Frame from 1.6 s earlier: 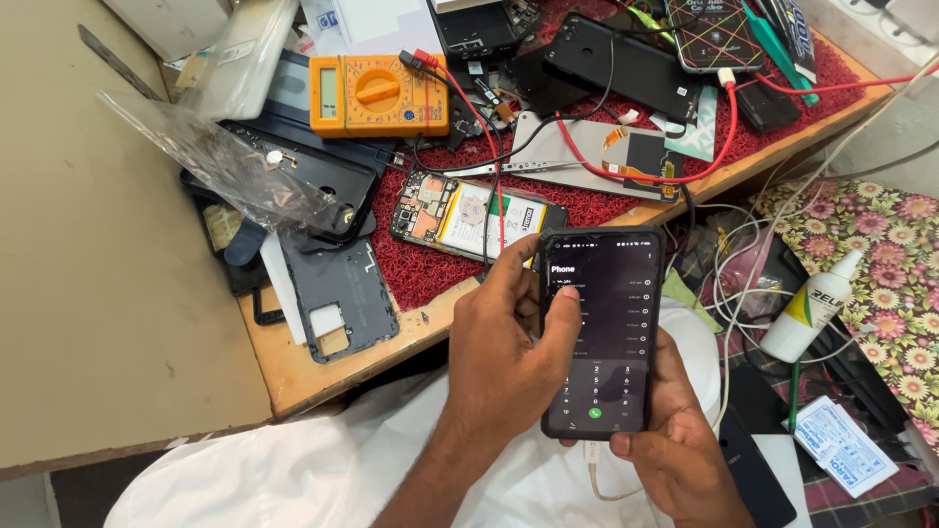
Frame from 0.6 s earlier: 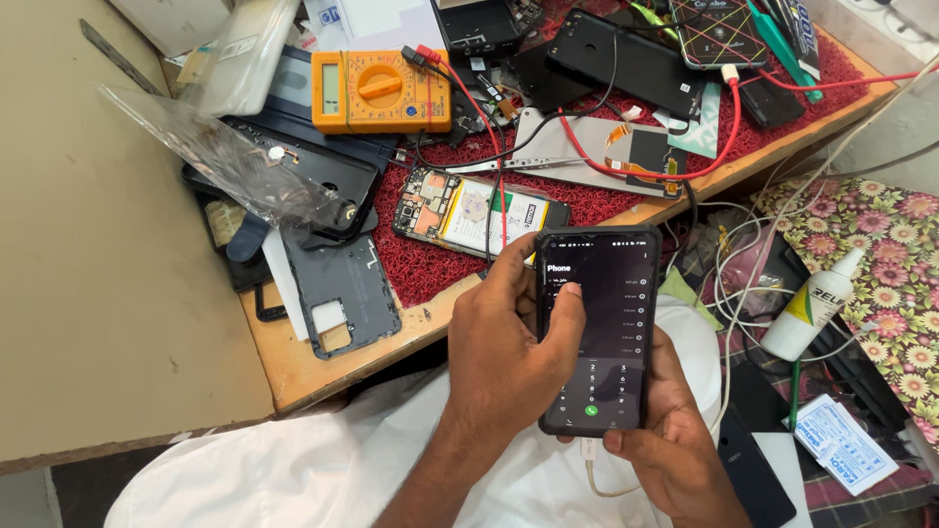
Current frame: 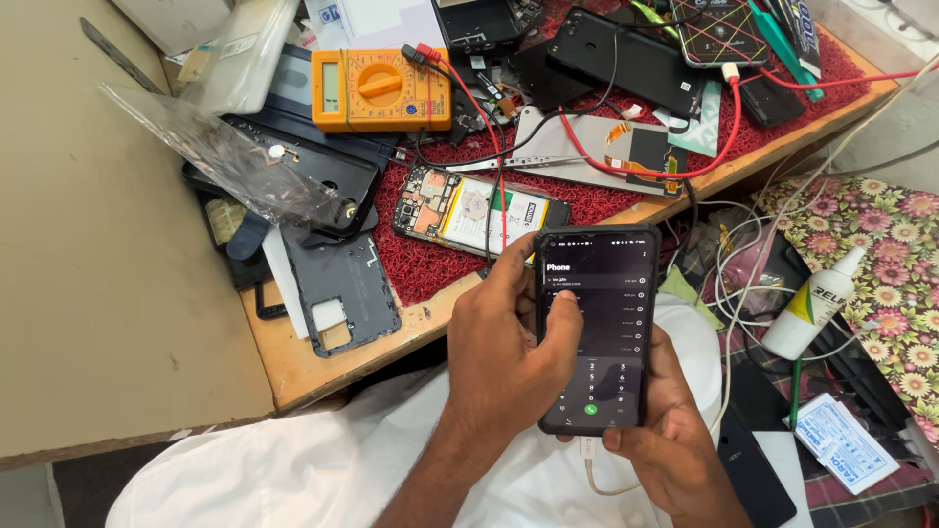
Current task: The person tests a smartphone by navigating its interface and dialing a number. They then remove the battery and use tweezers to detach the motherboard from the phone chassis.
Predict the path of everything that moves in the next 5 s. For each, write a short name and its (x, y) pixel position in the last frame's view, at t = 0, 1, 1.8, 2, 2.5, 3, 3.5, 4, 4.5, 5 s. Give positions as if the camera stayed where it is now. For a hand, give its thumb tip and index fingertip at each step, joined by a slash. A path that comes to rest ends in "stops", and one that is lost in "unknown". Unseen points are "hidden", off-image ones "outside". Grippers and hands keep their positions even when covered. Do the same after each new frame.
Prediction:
black smartphone in a rugged case: (596, 330) (593, 334) (595, 335) (593, 337) (607, 333) (431, 339) (453, 331) stops
left hand: (566, 297)/(542, 238) (544, 305)/(552, 237) (544, 306)/(554, 239) (541, 310)/(551, 243) (496, 354)/(519, 343) (335, 448)/(433, 448) (399, 383)/(460, 384) (425, 370)/(466, 341) stops
right hand: (603, 428)/(617, 318) (608, 433)/(612, 323) (603, 402)/(607, 323) (632, 395)/(613, 320) (668, 368)/(622, 312) (486, 304)/(448, 313) (503, 289)/(464, 305) (463, 350)/(474, 289) (478, 349)/(489, 280) (468, 360)/(481, 285)

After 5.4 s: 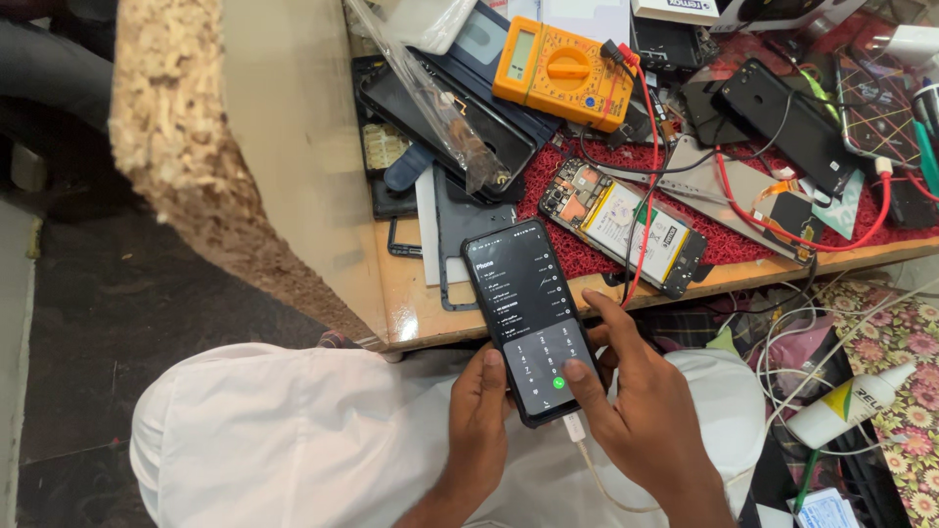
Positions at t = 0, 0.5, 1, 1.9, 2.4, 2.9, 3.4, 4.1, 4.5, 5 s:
right hand: (566, 362)/(595, 296) (653, 419)/(655, 350) (674, 435)/(639, 380) (577, 302)/(549, 289) (572, 287)/(547, 281) (578, 307)/(555, 300) (580, 294)/(550, 282) (584, 318)/(555, 300) (604, 310)/(573, 302) (668, 299)/(704, 284)

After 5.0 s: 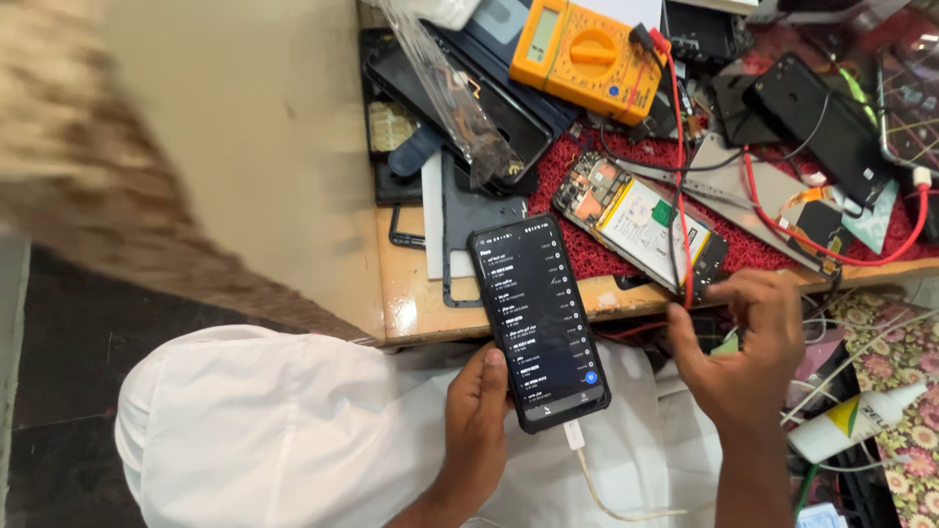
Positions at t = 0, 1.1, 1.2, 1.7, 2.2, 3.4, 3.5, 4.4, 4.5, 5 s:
black smartphone in a rugged case: (538, 323) (541, 322) (541, 322) (462, 321) (819, 231) (800, 135) stops
left hand: (491, 354)/(534, 350) (498, 345)/(541, 346) (494, 348)/(535, 345) (444, 337)/(459, 319) (744, 250)/(762, 280) (714, 326)/(723, 315) (668, 366)/(675, 369) (573, 320)/(558, 332) (569, 321)/(554, 332) (624, 311)/(606, 323)
right hand: (679, 304)/(719, 290) (773, 349)/(808, 385) (781, 319)/(821, 303) (770, 414)/(715, 391) (933, 265)/(826, 239) (771, 442)/(762, 442) (809, 383)/(785, 402) (810, 96)/(813, 82) (809, 99)/(813, 90) (805, 115)/(809, 108)

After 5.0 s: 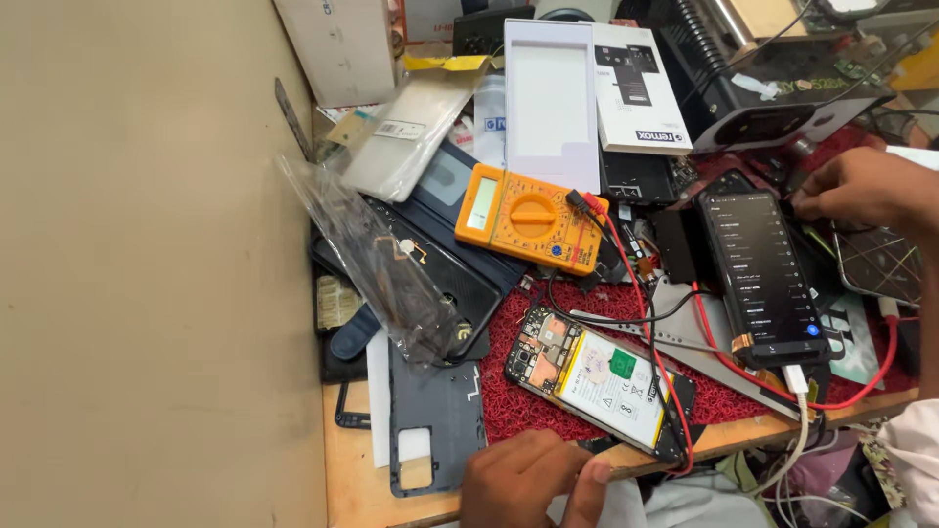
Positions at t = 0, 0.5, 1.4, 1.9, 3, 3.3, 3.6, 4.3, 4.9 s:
lime green precision screwdriver: hidden (795, 218) (759, 261) (625, 463) (601, 330) (591, 333) (587, 326) (569, 319) (572, 317)
left hand: (600, 459)/(584, 470) (564, 452)/(550, 426) (570, 456)/(553, 420) (508, 443)/(517, 445) (571, 415)/(523, 337) (570, 411)/(520, 333) stops
right hand: (769, 216)/(773, 207) (773, 239)/(769, 218) (721, 303)/(730, 258) (705, 513)/(673, 447) (609, 357)/(586, 327) (604, 351)/(569, 327) (598, 357)/(577, 330) (594, 347)/(572, 324) (593, 347)/(577, 322)

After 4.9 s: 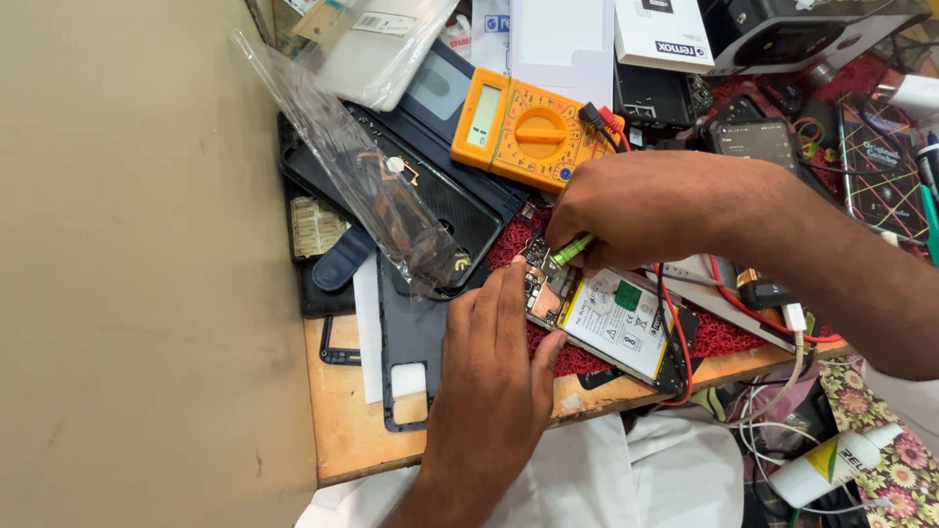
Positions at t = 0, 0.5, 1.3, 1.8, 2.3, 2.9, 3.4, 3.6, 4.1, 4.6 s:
lime green precision screwdriver: (572, 251) (577, 249) (575, 229) (580, 250) (558, 255) outside (577, 284) (568, 278) (547, 277) (630, 278)
left hand: (562, 341)/(515, 262) (560, 338)/(516, 261) (551, 319)/(512, 251) (559, 319)/(516, 247) (555, 324)/(512, 251) (546, 325)/(503, 251) (554, 326)/(511, 250) stops
right hand: (590, 283)/(573, 258) (595, 275)/(578, 255) (588, 264)/(561, 236) (590, 278)/(570, 261) (574, 276)/(572, 258) (889, 147)/(852, 120) (600, 304)/(553, 277) (577, 301)/(553, 276) (578, 292)/(558, 275) (605, 306)/(600, 267)

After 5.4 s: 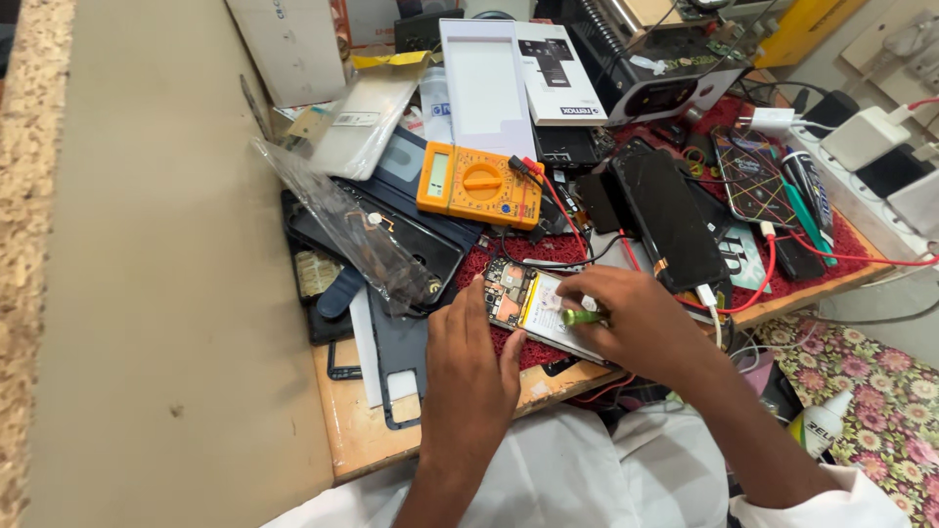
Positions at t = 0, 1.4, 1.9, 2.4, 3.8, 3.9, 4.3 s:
lime green precision screwdriver: (581, 317) (616, 299) (588, 305) (584, 303) (598, 299) (597, 305) (574, 299)
left hand: (522, 335)/(476, 278) (561, 370)/(541, 316) (560, 373)/(542, 316) (558, 373)/(538, 314) (557, 365)/(540, 308) stops
right hand: (574, 326)/(565, 293) (593, 311)/(592, 291) (576, 318)/(575, 296) (577, 311)/(570, 294) (579, 304)/(568, 283) (580, 311)/(570, 290) (573, 299)/(563, 282)

